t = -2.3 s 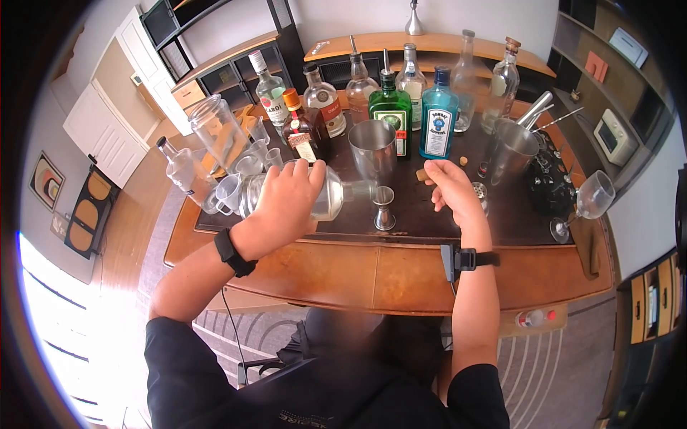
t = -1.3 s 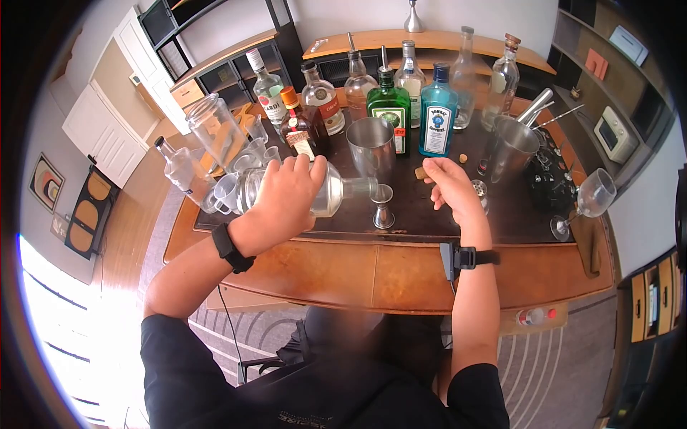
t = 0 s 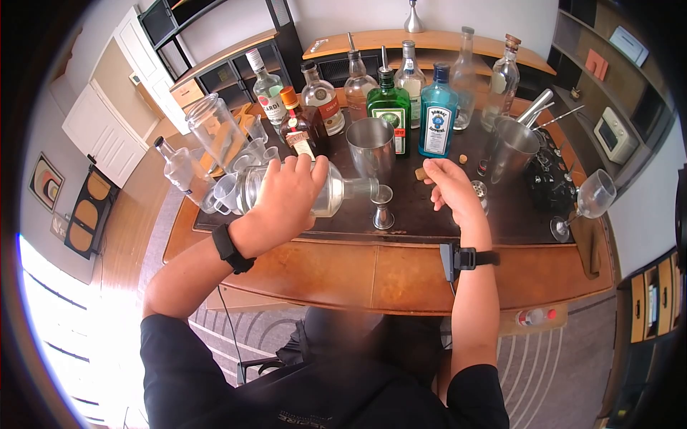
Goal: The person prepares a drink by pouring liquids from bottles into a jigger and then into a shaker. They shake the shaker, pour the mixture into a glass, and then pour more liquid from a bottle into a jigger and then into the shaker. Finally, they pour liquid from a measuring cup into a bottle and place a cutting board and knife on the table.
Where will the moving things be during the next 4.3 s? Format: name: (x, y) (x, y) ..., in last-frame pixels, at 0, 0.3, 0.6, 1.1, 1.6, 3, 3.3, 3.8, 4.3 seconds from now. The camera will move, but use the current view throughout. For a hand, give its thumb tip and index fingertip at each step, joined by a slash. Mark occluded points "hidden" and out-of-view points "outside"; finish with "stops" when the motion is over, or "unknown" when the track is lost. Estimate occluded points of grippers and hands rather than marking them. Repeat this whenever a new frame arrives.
clear glass liquor bottle: (306, 191) (309, 192) (315, 191) (332, 206) (339, 205) (312, 123) (328, 114) (344, 113) (341, 118)
brown bottle stopper: (422, 173) (420, 174) (423, 171) (337, 142) (329, 138) (301, 58) (324, 53) (344, 63) (336, 74)
left hand: (302, 213)/(317, 164) (312, 216)/(311, 163) (323, 215)/(296, 160) (350, 233)/(321, 179) (354, 233)/(319, 179) (333, 123)/(293, 105) (349, 114)/(309, 99) (362, 118)/(326, 101) (363, 124)/(320, 109)
right hand: (425, 160)/(422, 167) (425, 160)/(422, 168) (427, 159)/(422, 165) (329, 144)/(335, 126) (307, 153)/(323, 135) (418, 167)/(415, 167) (415, 173)/(412, 174) (404, 187)/(402, 186) (398, 195)/(399, 191)

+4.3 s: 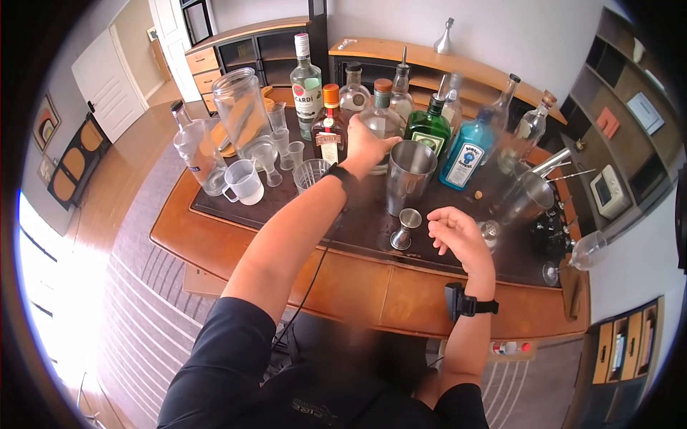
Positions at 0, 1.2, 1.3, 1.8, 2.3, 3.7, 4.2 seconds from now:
steel jigger: (405, 230) (407, 225) (417, 219) (448, 162) (430, 143) (447, 223) (448, 222)
left hand: (399, 142)/(357, 115) (369, 178)/(360, 158) (369, 185)/(363, 167) (366, 199)/(363, 185) (366, 202)/(364, 189) (377, 210)/(378, 197) (289, 169)/(282, 152)
right hand: (430, 224)/(428, 219) (401, 228)/(401, 224) (410, 221)/(409, 219) (442, 169)/(451, 171) (445, 147)/(446, 143) (440, 226)/(449, 221) (462, 220)/(469, 225)

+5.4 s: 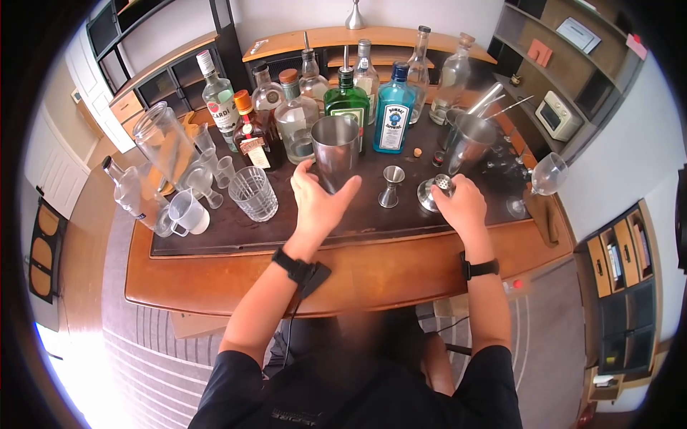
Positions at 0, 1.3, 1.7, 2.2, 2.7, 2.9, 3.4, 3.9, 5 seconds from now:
steel jigger: (391, 187) (398, 158) stops
wooden cutting board: (166, 166) (166, 166) (166, 166) (166, 166) (166, 166) (166, 166) (166, 166) (168, 163) (152, 175)
left hand: (354, 182)/(309, 166) (407, 163)/(393, 158) (405, 161)/(393, 154) (389, 194)/(380, 161) (70, 197)/(69, 195) (108, 189)/(113, 192) (145, 177)/(145, 173) (147, 175)/(147, 170) (132, 193)/(136, 191)
right hand: (434, 189)/(451, 188) (429, 195)/(444, 194) (426, 194)/(441, 193) (435, 189)/(453, 172) (390, 188)/(393, 184) (366, 194)/(370, 196) (349, 187)/(352, 190) (357, 186)/(360, 190) (361, 188)/(364, 191)

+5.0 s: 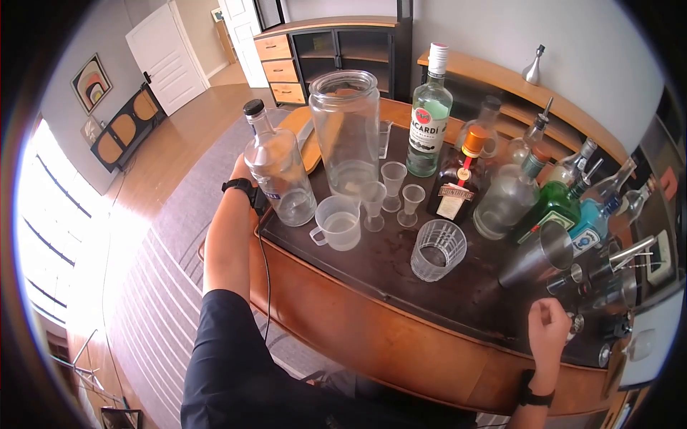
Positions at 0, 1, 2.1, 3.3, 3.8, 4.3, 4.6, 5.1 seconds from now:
wooden cutting board: (297, 142) (223, 184) (257, 287) (385, 348) (437, 361) (483, 360) (491, 355) (508, 377)
steel chef's knife: (302, 137) (225, 182) (261, 292) (404, 341) (451, 341) (489, 326) (497, 325) (504, 328)
left hand: (260, 145)/(265, 145) (192, 208)/(197, 205) (221, 322)/(228, 315) (397, 385)/(402, 370) (463, 399)/(465, 392) (515, 396)/(516, 393) (524, 388)/(527, 392) (518, 404)/(520, 399)
right hand: (537, 305)/(537, 309) (539, 307)/(539, 310) (541, 318)/(542, 323) (533, 331)/(536, 333) (487, 350)/(499, 330) (517, 347)/(523, 332) (526, 346)/(532, 331) (528, 351)/(541, 340)

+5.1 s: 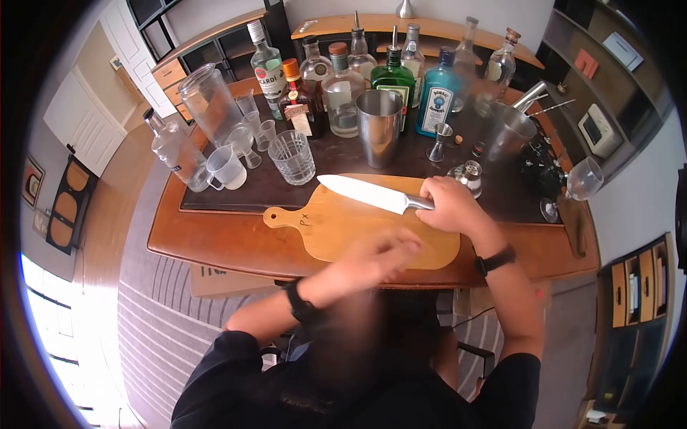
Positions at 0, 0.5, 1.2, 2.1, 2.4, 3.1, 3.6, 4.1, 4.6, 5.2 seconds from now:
steel chef's knife: (386, 198) (436, 210) (439, 220) (414, 222) (394, 224) (370, 230) (399, 226) (430, 219) (448, 220) (415, 230)
left hand: (409, 249)/(416, 248) (324, 213)/(311, 189) (380, 246)/(377, 197) (350, 240)/(350, 205) (323, 216)/(313, 187) (319, 217)/(303, 204) (319, 217)/(303, 204) (319, 218)/(303, 203) (324, 224)/(315, 196) (360, 237)/(366, 213)
right hand: (422, 211)/(429, 196) (456, 245)/(456, 226) (448, 264)/(454, 244) (420, 265)/(429, 244) (403, 267)/(411, 245) (387, 273)/(389, 244) (414, 266)/(420, 243) (443, 261)/(449, 245) (455, 256)/(462, 255) (428, 262)/(432, 267)

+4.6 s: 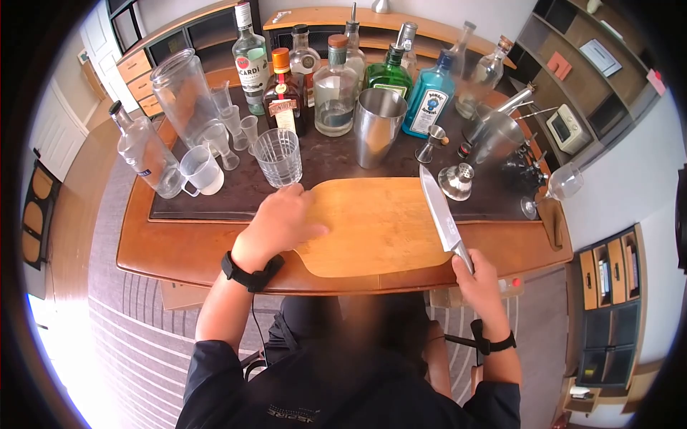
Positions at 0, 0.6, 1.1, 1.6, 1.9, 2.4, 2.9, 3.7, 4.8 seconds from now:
steel chef's knife: (445, 223) (416, 235) (420, 227) (417, 233) (450, 174) (415, 110) (460, 161) (433, 225) (393, 227)
left hand: (321, 232)/(309, 202) (363, 245)/(367, 219) (361, 248)/(366, 212) (402, 242)/(408, 213) (440, 168)/(440, 142) (396, 93)/(395, 76) (381, 158)/(377, 118) (301, 256)/(284, 217) (287, 245)/(285, 224)
right hand: (456, 258)/(460, 256) (433, 267)/(434, 270) (440, 265)/(445, 263) (435, 269)/(433, 275) (470, 219)/(463, 222) (429, 139)/(440, 139) (470, 201)/(469, 206) (453, 261)/(454, 263) (440, 240)/(437, 221)

